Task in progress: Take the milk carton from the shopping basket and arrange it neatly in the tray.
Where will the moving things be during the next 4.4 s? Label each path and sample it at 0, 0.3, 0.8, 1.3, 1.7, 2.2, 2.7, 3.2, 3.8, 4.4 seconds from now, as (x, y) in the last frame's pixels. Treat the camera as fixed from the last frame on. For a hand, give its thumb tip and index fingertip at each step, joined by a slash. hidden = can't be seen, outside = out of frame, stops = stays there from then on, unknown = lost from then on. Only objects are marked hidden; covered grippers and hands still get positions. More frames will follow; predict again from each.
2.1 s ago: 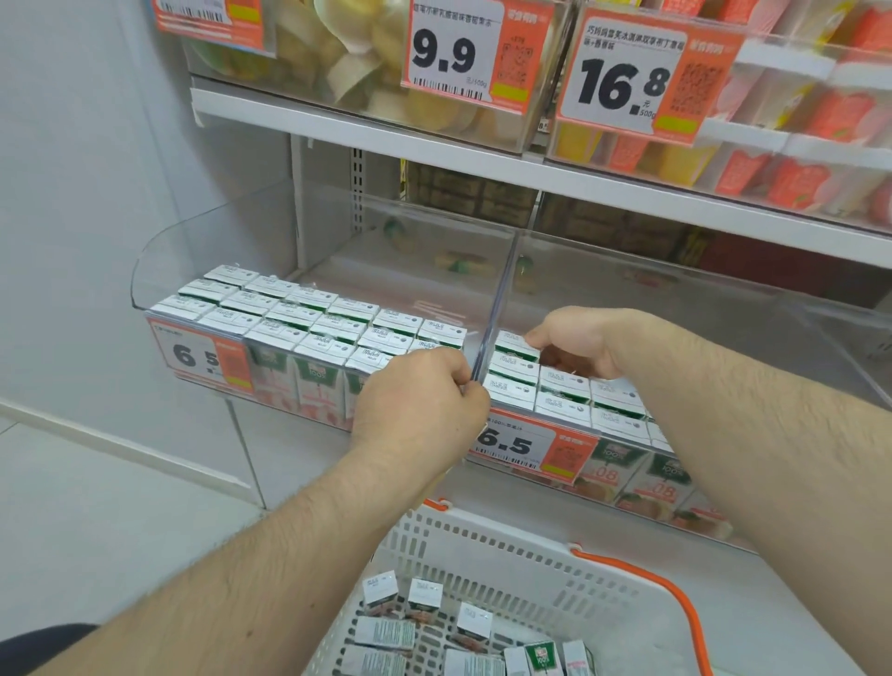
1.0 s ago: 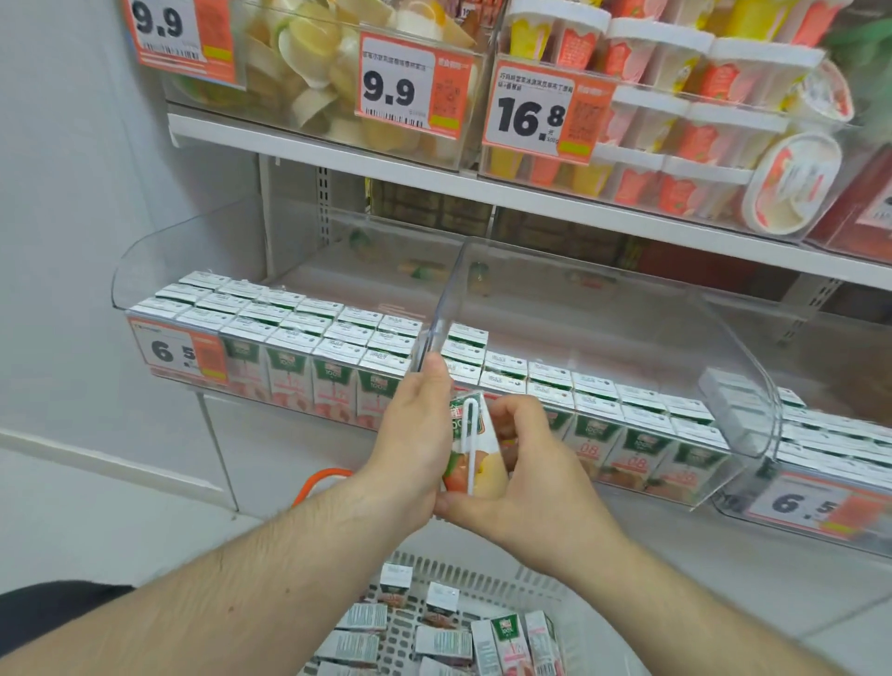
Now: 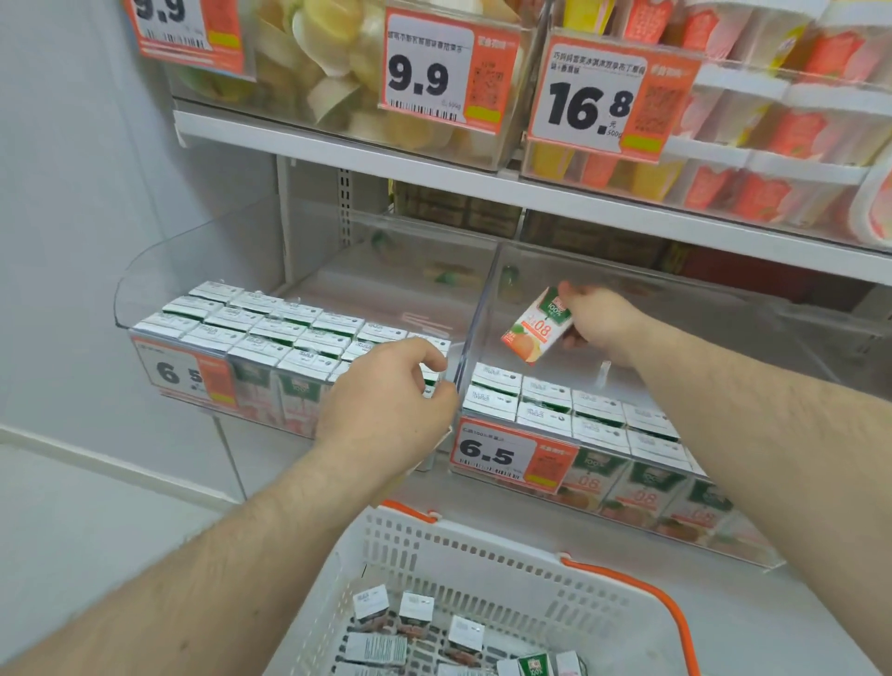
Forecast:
white and orange juice carton: (538, 325) (508, 350) (501, 357) stops
white and orange juice carton: (440, 440) (432, 450) (418, 466) (457, 451) (549, 447) (537, 436) (575, 347) (547, 372) stops
left hand: (445, 372)/(449, 363) (472, 376)/(454, 364) (470, 365)/(454, 379) (408, 323)/(441, 369) (595, 530)/(544, 391) (535, 442)/(517, 362) (498, 432)/(488, 389) (501, 434)/(493, 425) (496, 435)/(488, 410) (426, 602)/(441, 587)
right hand: (558, 283)/(552, 320) (496, 326)/(502, 352) (507, 344)/(501, 358) (428, 525)/(443, 410) (543, 524)/(540, 403) (507, 487)/(542, 380) (580, 325)/(588, 335) (517, 360)/(516, 384) (510, 357)/(535, 366) (489, 558)/(500, 574)

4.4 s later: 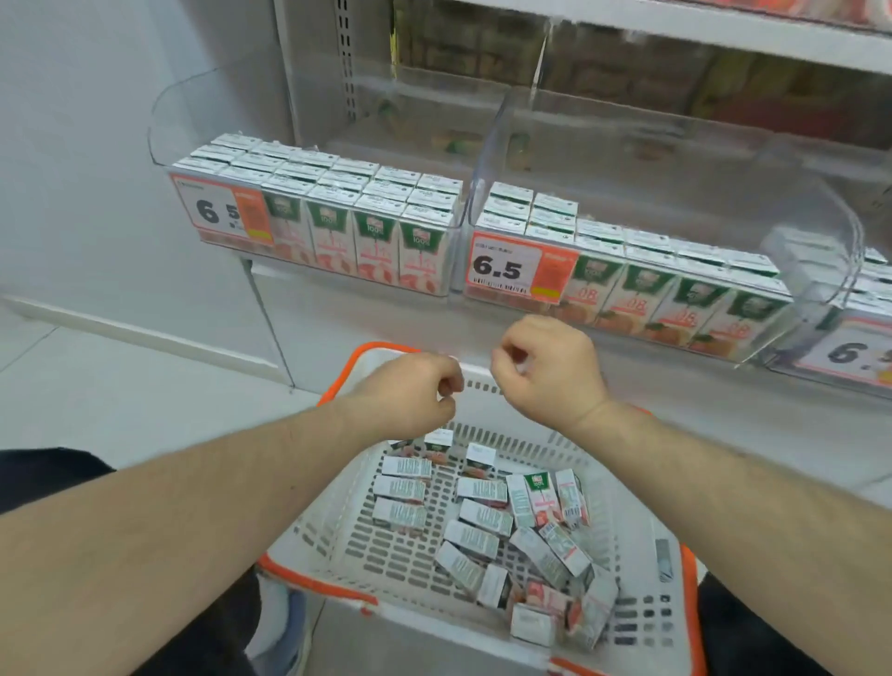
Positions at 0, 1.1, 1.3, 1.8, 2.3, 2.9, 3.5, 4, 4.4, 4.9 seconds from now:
white and orange juice carton: (479, 460) (476, 454) (475, 451) (505, 408) (510, 354) (531, 258) (569, 222) (637, 144) (609, 199) (593, 211)
white and pink juice carton: (399, 514) (411, 490) (412, 487) (445, 413) (425, 342) (447, 325) (493, 235) (482, 231) (474, 228) (466, 226)
left hand: (447, 394)/(459, 387) (418, 503)/(374, 484) (403, 468)/(401, 484) (422, 374)/(465, 403) (438, 305)/(457, 313) (536, 305)/(547, 261) (545, 262)/(529, 192) (501, 240)/(493, 219) (496, 234)/(489, 209) (488, 238)/(486, 212)
right hand: (500, 346)/(508, 362) (493, 488)/(460, 452) (491, 460)/(470, 436) (519, 383)/(514, 345) (509, 328)/(530, 272) (530, 284)/(567, 167) (585, 190)/(582, 203) (665, 140)/(663, 133) (596, 206)/(610, 208) (603, 216)/(618, 208)

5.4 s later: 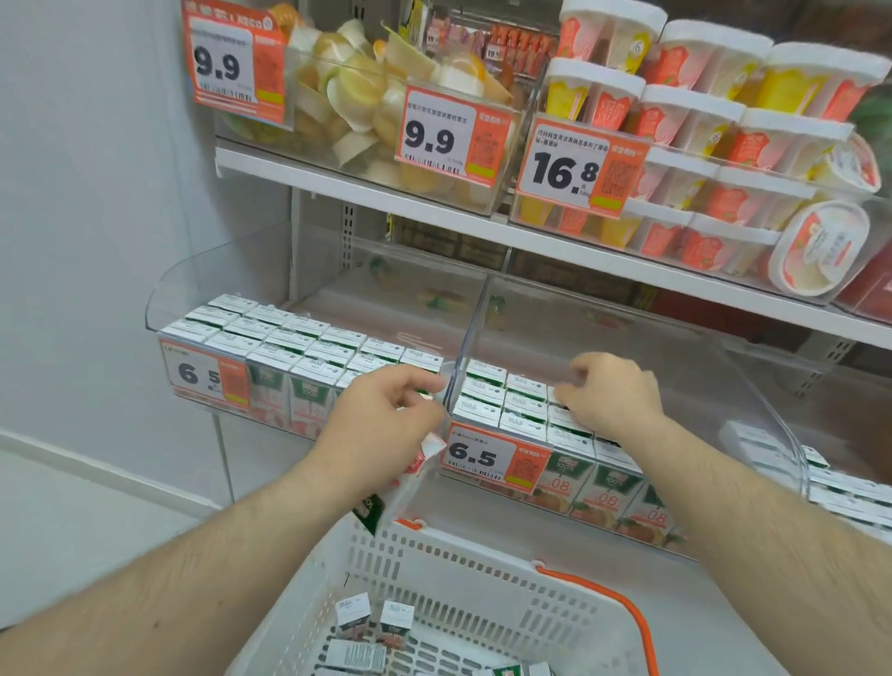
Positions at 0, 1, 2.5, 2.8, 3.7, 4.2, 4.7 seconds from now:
white and pink juice carton: (397, 485) (457, 425) (258, 292) stops
left hand: (431, 400)/(447, 386) (394, 478)/(416, 394) (234, 338)/(197, 309) (235, 337)/(203, 311) (269, 333)/(252, 303) (394, 509)/(397, 497) (348, 626)/(350, 611)
right hand: (565, 379)/(568, 376) (417, 431)/(472, 360) (253, 297)/(272, 299) (274, 301)/(267, 315) (310, 278)/(306, 286) (398, 443)/(402, 457) (446, 606)/(446, 619)

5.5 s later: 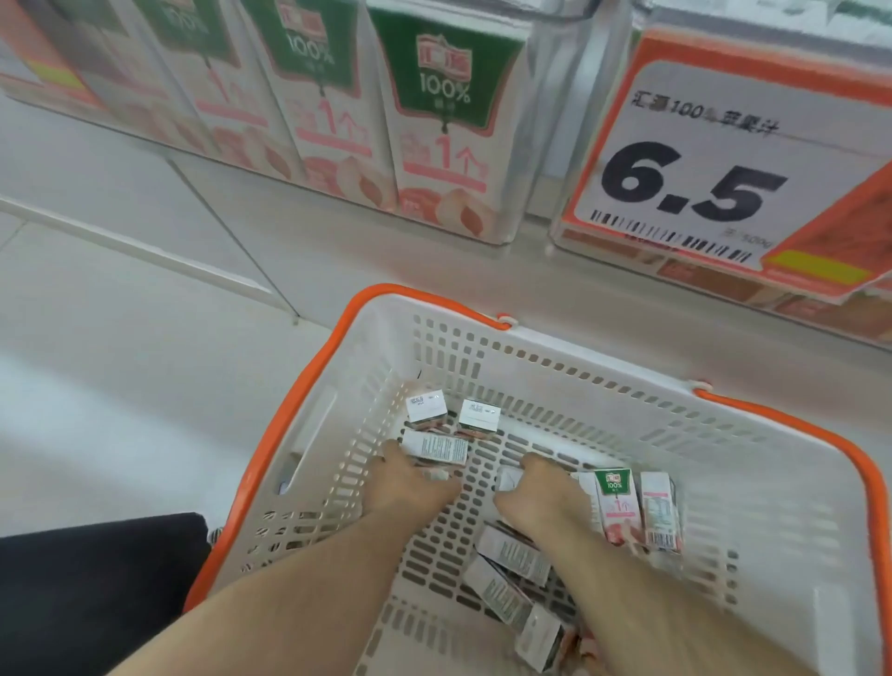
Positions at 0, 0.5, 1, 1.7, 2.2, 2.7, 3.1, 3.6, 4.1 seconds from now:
white and pink juice carton: (511, 481) (566, 476) (693, 577) hidden hidden hidden hidden outside outside
white and pink juice carton: (435, 475) (445, 475) (496, 447) (436, 330) (182, 398) hidden hidden outside outside
left hand: (456, 486)/(406, 456) (421, 392)/(473, 464) (502, 459)/(512, 478) (465, 248)/(472, 202) (362, 153)/(317, 287) unknown
right hand: (502, 492)/(519, 470) (582, 444)/(585, 466) (717, 572)/(646, 493) unknown

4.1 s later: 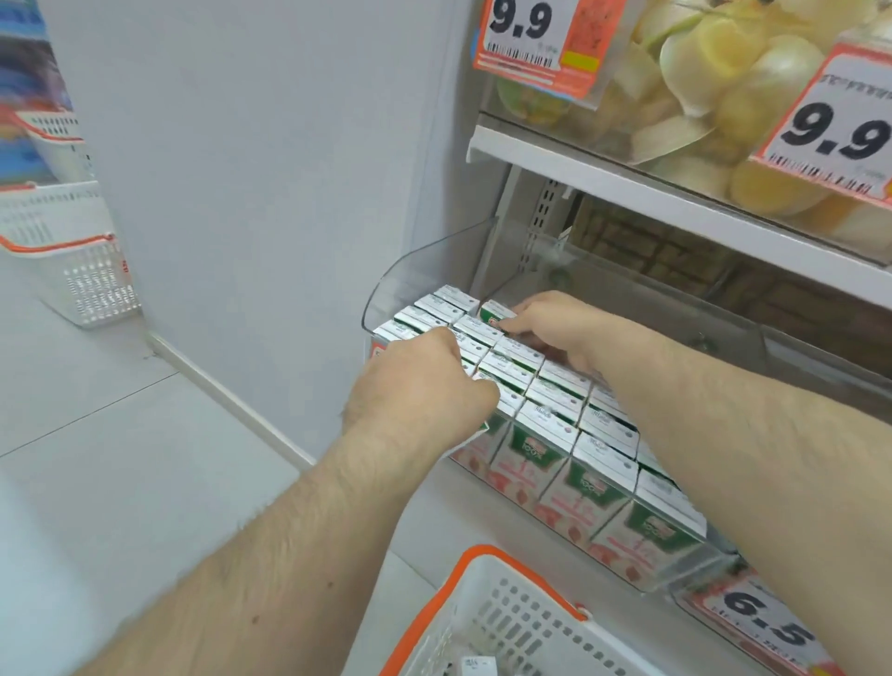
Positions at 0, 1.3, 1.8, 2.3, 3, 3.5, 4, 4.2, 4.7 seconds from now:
white and pink juice carton: (470, 438) (507, 438) (542, 466) (623, 471) (636, 401) (557, 321) (530, 338) stops
left hand: (473, 382)/(453, 373) (499, 345)/(535, 387) (546, 343)/(551, 381) (602, 525)/(634, 419) (599, 442)/(592, 354) (534, 390)/(485, 329) (538, 400)/(495, 335) (537, 401)/(496, 336) (536, 391)/(500, 329)
right hand: (496, 325)/(502, 331) (558, 431)/(562, 404) (515, 520)/(536, 491) (589, 506)/(598, 432) (581, 419)/(603, 356) (530, 336)/(553, 335) (546, 344)/(524, 358) (541, 342)/(526, 359) (531, 338)/(546, 357)

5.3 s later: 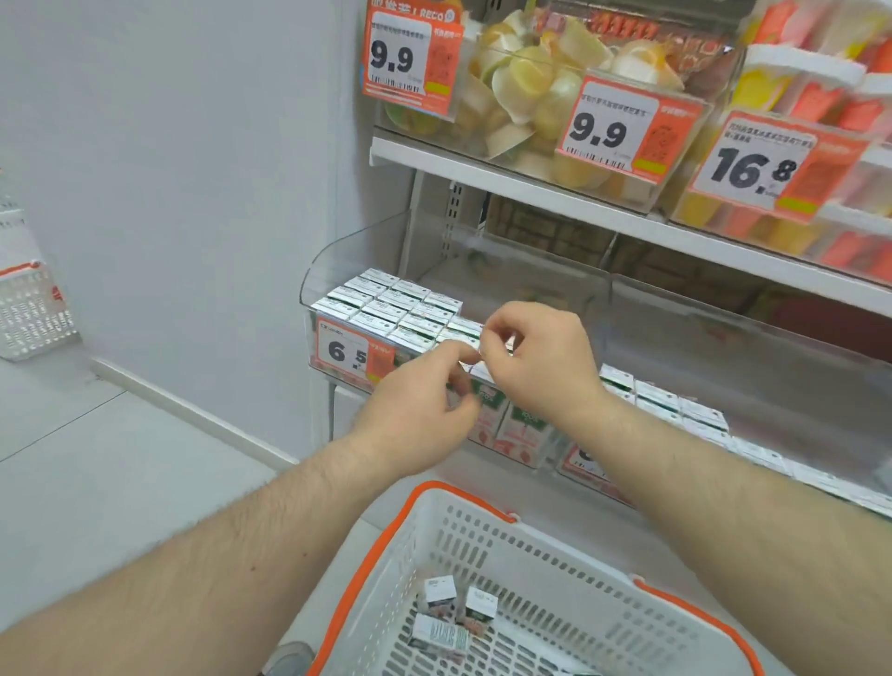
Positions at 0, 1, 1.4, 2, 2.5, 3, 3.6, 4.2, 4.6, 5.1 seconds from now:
white and orange juice carton: (479, 609) (479, 609) (479, 604) (527, 631) (659, 618) (752, 548) (744, 494) (841, 436) (761, 424) (733, 432)
white and pink juice carton: (440, 634) (440, 634) (448, 642) (461, 636) (536, 530) (620, 544) (603, 573) hidden hidden hidden
left hand: (472, 392)/(486, 362) (434, 636)/(435, 607) (409, 651)/(433, 605) (466, 627)/(460, 614) (577, 499)/(569, 514) (682, 485)/(657, 510) (722, 537)/(695, 499) (646, 498)/(689, 416) (634, 499)/(667, 419) (645, 499)/(676, 419)
right hand: (492, 332)/(486, 344) (509, 642)/(503, 589) (484, 627)/(474, 574) (545, 630)/(544, 629) (668, 591)/(676, 592) (754, 556)/(748, 527) (788, 504)/(769, 427) (887, 406)/(877, 419) (768, 403)/(765, 397) (728, 409)/(737, 440)

